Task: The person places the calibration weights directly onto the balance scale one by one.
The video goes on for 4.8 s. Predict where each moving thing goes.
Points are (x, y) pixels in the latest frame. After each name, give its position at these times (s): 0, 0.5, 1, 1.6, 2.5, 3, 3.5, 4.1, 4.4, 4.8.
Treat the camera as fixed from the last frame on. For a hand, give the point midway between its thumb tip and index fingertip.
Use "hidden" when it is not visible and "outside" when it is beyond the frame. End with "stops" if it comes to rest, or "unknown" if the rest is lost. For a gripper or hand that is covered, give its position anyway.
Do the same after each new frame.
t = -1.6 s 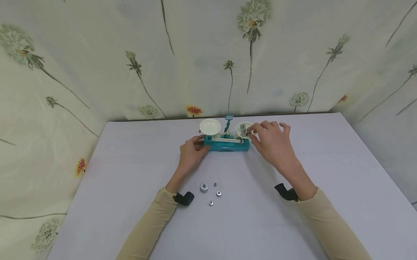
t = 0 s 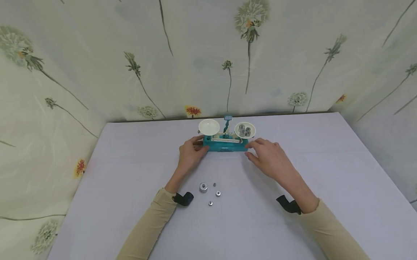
left hand: (214, 140) (214, 140) (214, 141) (214, 141) (212, 141) (211, 141) (211, 144) (224, 162) (225, 173) (226, 180)
right hand: (254, 151) (256, 147) (254, 145) stops

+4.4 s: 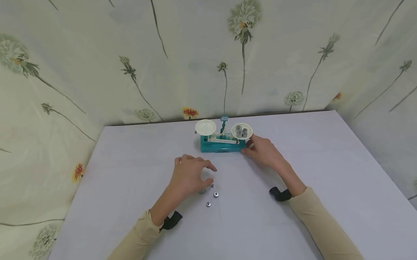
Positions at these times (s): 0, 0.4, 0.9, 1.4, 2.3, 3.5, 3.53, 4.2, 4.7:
tiny silver calibration weight: (212, 186) (212, 186) (212, 186) (212, 186) (212, 184) (208, 167) (208, 166) (205, 157) (203, 149)
left hand: (222, 174) (223, 181) (222, 185) (221, 185) (221, 181) (216, 167) (216, 166) (213, 157) (211, 150)

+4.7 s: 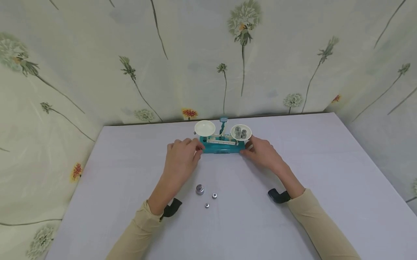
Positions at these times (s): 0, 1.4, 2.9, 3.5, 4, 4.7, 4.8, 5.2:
tiny silver calibration weight: (202, 149) (201, 127) stops
left hand: (210, 150) (209, 128) (208, 129) (206, 135) (207, 148) (211, 165) (211, 166) (210, 174)

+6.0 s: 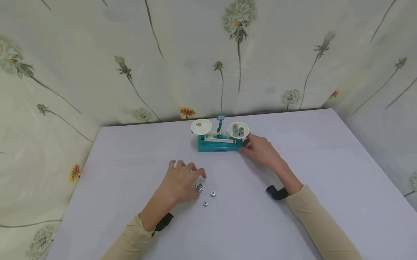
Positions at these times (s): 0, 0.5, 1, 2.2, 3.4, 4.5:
large silver calibration weight: (199, 188) (199, 188) (199, 188) (200, 185) (197, 161) (195, 148)
left hand: (210, 183) (210, 188) (208, 188) (209, 183) (205, 160) (204, 148)

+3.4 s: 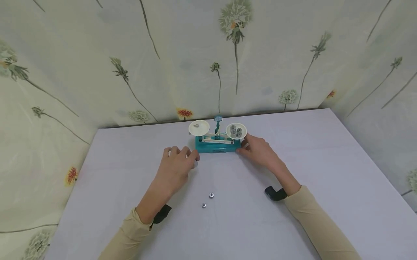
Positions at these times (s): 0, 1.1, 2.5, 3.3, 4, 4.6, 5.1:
large silver calibration weight: (195, 162) (193, 149) hidden hidden (197, 130) stops
left hand: (202, 162) (202, 149) (206, 127) (206, 128) (207, 128) (207, 129) (207, 132)

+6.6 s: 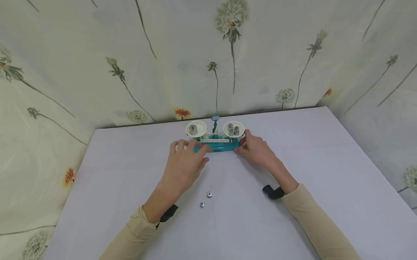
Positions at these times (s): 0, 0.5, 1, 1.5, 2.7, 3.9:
small silver calibration weight: (209, 194) (209, 194) (209, 194) (209, 194) hidden (207, 164)
left hand: (217, 154) (221, 165) (222, 182) (222, 190) (219, 190) (215, 162)

